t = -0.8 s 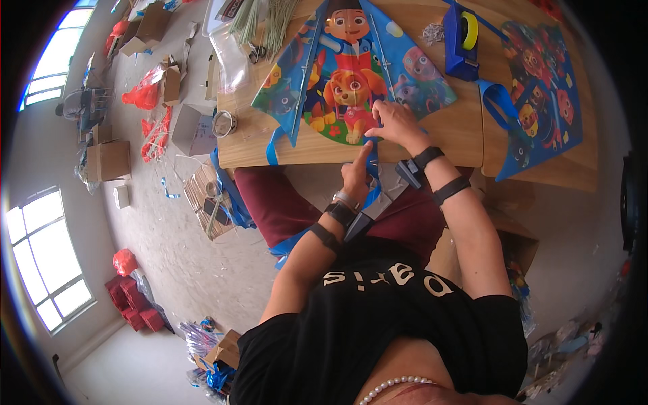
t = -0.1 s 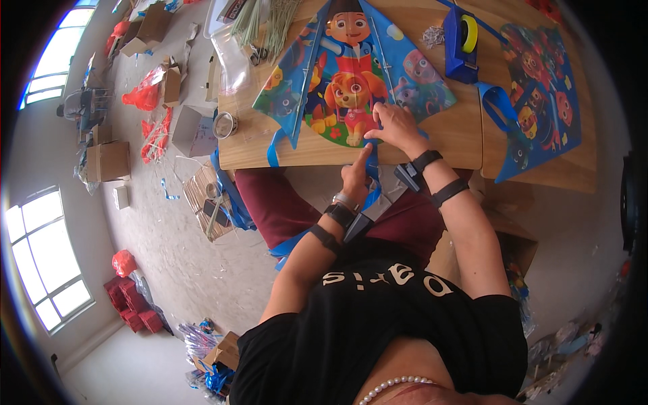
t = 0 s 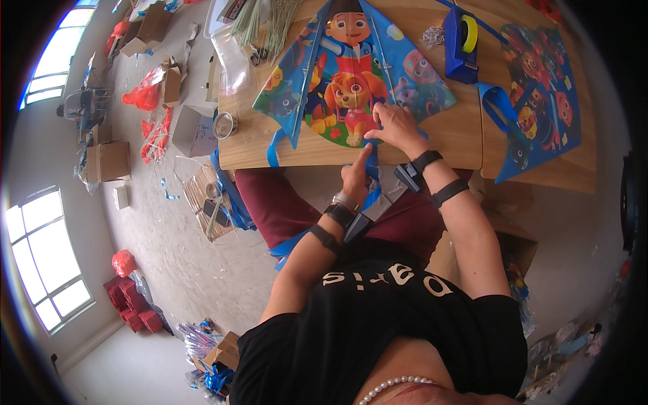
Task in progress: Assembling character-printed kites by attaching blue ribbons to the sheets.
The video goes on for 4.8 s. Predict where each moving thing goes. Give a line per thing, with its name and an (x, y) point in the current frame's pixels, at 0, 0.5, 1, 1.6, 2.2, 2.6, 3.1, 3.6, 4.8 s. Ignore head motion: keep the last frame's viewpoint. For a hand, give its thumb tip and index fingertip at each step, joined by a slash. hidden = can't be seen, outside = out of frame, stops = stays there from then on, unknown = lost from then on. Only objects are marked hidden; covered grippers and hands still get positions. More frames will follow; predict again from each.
small piece of clear tape: hidden hidden hidden hidden hidden (467, 65) (467, 72) (433, 90) (372, 139)
right hand: (369, 135)/(379, 119) (368, 127)/(379, 119) (369, 131)/(379, 119) (483, 64)/(484, 65) (474, 61)/(474, 62) (478, 67)/(477, 67) (473, 73)/(472, 76) (436, 93)/(431, 97) (384, 132)/(373, 139)

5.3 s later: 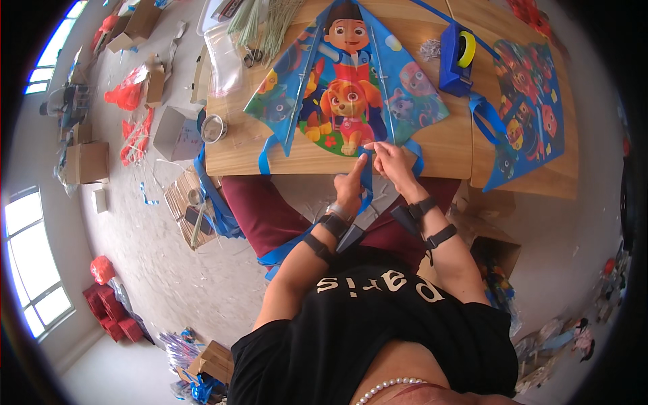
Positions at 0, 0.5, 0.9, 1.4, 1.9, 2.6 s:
blue ribbon tail: (368, 180) (368, 179) (369, 178) (369, 179) (368, 179) (344, 206)
left hand: (364, 156)/(361, 169) (364, 154)/(363, 166) (364, 152)/(361, 168) (365, 155)/(363, 162) (363, 156)/(362, 163) (342, 179)/(356, 177)
right hand: (377, 145)/(366, 149) (377, 145)/(367, 148) (375, 143)/(369, 134) (365, 145)/(381, 134) (364, 132)/(382, 129) (335, 163)/(338, 165)

